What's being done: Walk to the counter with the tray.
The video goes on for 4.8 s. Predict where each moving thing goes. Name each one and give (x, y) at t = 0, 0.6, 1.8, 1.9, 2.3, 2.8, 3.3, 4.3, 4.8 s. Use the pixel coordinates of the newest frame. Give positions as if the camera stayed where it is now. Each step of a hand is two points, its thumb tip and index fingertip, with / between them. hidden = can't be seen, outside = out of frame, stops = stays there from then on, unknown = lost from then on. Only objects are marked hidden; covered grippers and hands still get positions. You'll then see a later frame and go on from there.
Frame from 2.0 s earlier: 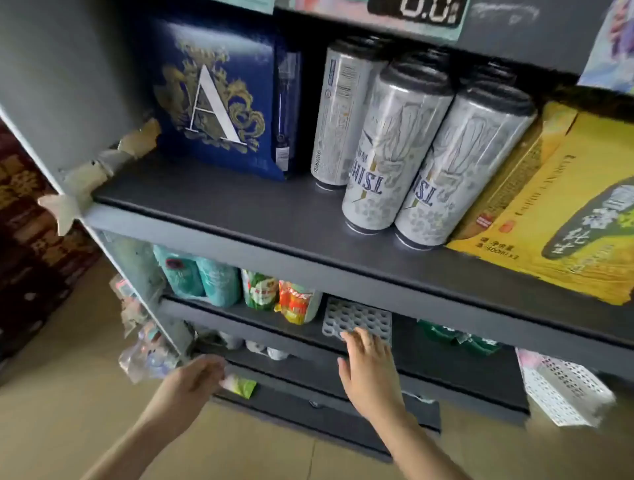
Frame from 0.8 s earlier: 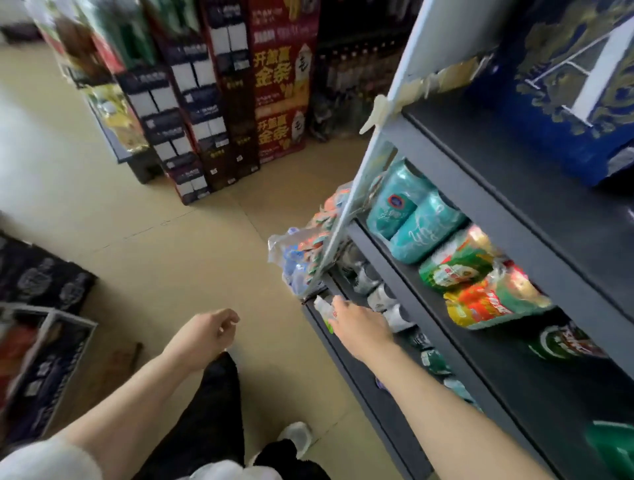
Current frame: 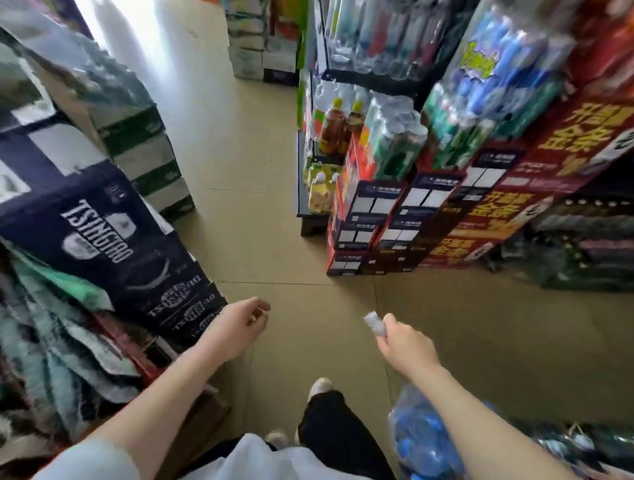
clear plastic tray with oval holes: (375, 324) (305, 144) outside outside outside outside outside outside outside
left hand: (265, 313)/(270, 308) (238, 171)/(239, 172) (157, 9)/(157, 13) (145, 3)/(145, 6) outside outside outside outside outside
right hand: (382, 333)/(389, 333) (309, 146)/(315, 146) (204, 1)/outside outside outside outside outside outside outside

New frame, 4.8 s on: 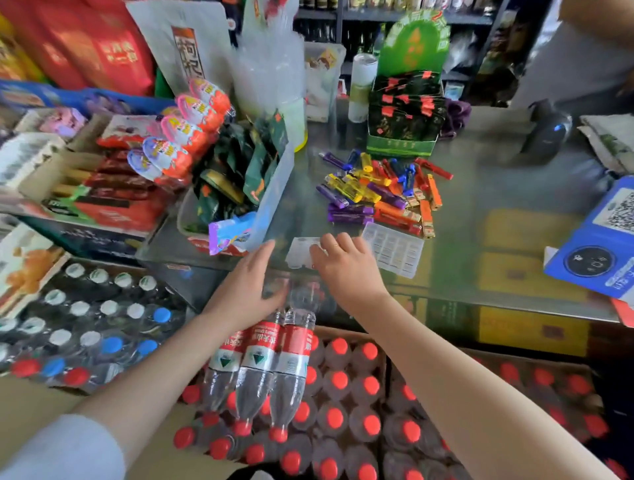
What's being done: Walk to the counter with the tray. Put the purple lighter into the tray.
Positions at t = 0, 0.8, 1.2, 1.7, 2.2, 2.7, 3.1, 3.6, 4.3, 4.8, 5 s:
clear plastic tray with oval holes: (307, 253) (339, 262) (328, 260) (341, 255) (341, 254) (337, 257) (341, 259) (343, 254) stops
purple lighter: (350, 218) (350, 218) (346, 218) (354, 222) (329, 213) (310, 214) (307, 210) (302, 196) stops
purple lighter: (332, 196) (332, 196) (332, 196) (332, 196) (332, 196) (332, 196) (332, 196) (315, 186) (329, 208) (321, 211) (321, 206)
left hand: (289, 284)/(275, 234) (320, 284)/(307, 232) (311, 282)/(295, 234) (326, 273)/(312, 225) (325, 281)/(306, 223) (322, 273)/(309, 232) stops
right hand: (340, 290)/(331, 272) (385, 245)/(387, 234) (362, 215)/(355, 211) (361, 223)/(364, 214) (333, 216)/(333, 209) (310, 227)/(313, 218) (318, 228)/(318, 213) (326, 190)/(329, 188) (344, 217)/(343, 205) (332, 202)/(310, 205) (323, 208)/(324, 202)

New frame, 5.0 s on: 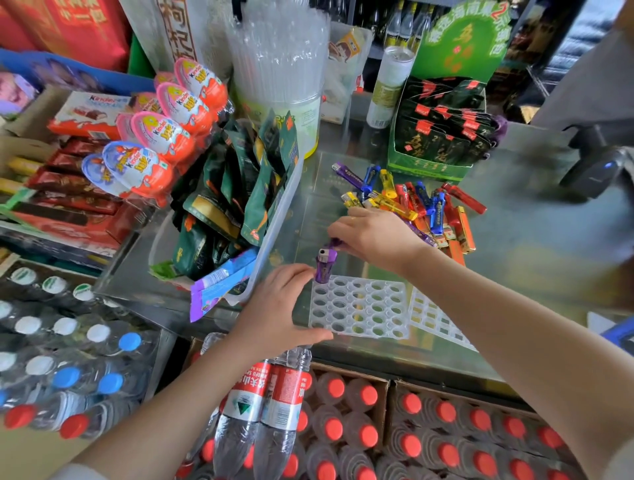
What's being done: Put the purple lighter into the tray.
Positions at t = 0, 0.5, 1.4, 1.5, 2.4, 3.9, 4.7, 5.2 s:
clear plastic tray with oval holes: (359, 307) (344, 312) (361, 309) (360, 309) (351, 306) (345, 306) (368, 291) (364, 292)
purple lighter: (335, 243) (334, 289) (328, 277) stops
purple lighter: (372, 252) (372, 252) (358, 244) (360, 244) (347, 293) (356, 292) (327, 285) (331, 269)
right hand: (335, 243)/(337, 236) (327, 292)/(331, 281) (385, 251)/(371, 232) (392, 251)/(377, 232) (352, 293)/(348, 280) (348, 281)/(354, 273) (320, 294)/(327, 261) (420, 241)/(423, 229)

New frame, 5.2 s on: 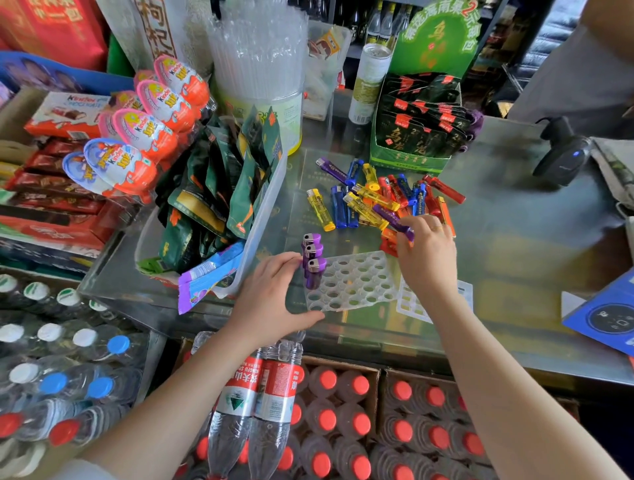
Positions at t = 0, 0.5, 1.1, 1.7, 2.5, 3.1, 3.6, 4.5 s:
purple lighter: (393, 222) (381, 226) (353, 268) (325, 280) (315, 271) stops
purple lighter: (336, 172) (336, 172) (336, 172) (336, 172) (336, 172) (320, 175) (371, 228) (331, 300)
left hand: (326, 311)/(306, 256) (328, 307)/(308, 250) (327, 308)/(310, 253) (325, 308)/(309, 256) (321, 293)/(302, 245) (323, 292)/(308, 246) (334, 292)/(314, 236) (327, 322)/(305, 271)
right hand: (403, 231)/(406, 219) (389, 232)/(390, 220) (354, 269)/(356, 256) (325, 285)/(326, 272) (346, 200)/(342, 204) (328, 176)/(331, 173) (363, 235)/(371, 238) (326, 312)/(329, 303)

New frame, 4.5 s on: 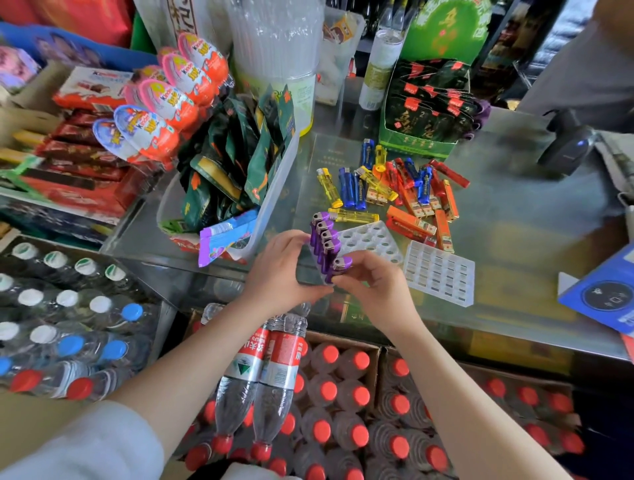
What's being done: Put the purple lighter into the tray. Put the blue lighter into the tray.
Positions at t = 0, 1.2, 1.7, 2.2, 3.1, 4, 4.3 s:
clear plastic tray with oval holes: (363, 248) (354, 248) (352, 241) (359, 247) (353, 262) stops
blue lighter: (346, 188) (346, 188) (343, 182) (344, 178) (356, 211) (339, 218) (340, 221)
left hand: (334, 290)/(313, 243) (327, 275)/(316, 229) (332, 266)/(313, 220) (331, 271)/(317, 222) (332, 282)/(315, 234) stops
right hand: (333, 278)/(337, 268) (372, 216)/(363, 215) (346, 183)/(350, 185) (340, 194)/(344, 186) (337, 222)/(341, 219) (334, 232)/(341, 227) (344, 234)/(343, 222)

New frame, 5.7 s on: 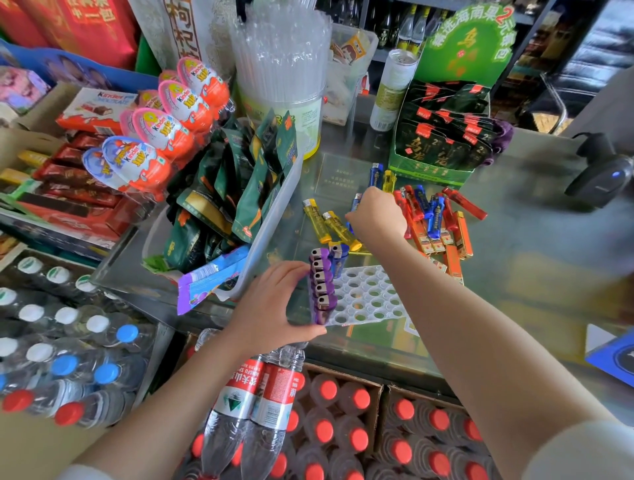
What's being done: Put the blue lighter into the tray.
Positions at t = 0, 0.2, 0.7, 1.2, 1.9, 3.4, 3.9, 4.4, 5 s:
clear plastic tray with oval holes: (362, 295) (362, 294) (355, 299) (350, 304) (370, 292) (362, 301) (362, 299) (368, 284) (365, 283)
blue lighter: (357, 206) (352, 209) (378, 257) (351, 276) (358, 258) stops
blue lighter: (436, 216) (436, 216) (436, 216) (436, 216) (436, 216) (368, 282) (355, 277) (345, 266) (345, 266)
blue lighter: (422, 198) (422, 198) (422, 198) (422, 198) (422, 198) (422, 198) (422, 198) (422, 198) (413, 184)
left hand: (327, 327)/(318, 268) (328, 328)/(319, 268) (327, 326)/(315, 269) (328, 326)/(315, 270) (335, 320)/(326, 273) (336, 319)/(330, 260) (334, 319)/(329, 260) (331, 306)/(334, 258) (330, 304)/(329, 257)
right hand: (358, 212)/(365, 212) (357, 218)/(362, 218) (365, 265)/(367, 264) (343, 281)/(343, 277) (432, 228)/(427, 227) (362, 292)/(366, 288) (352, 289)/(356, 282) (426, 215)/(416, 208) (420, 197)/(416, 195)

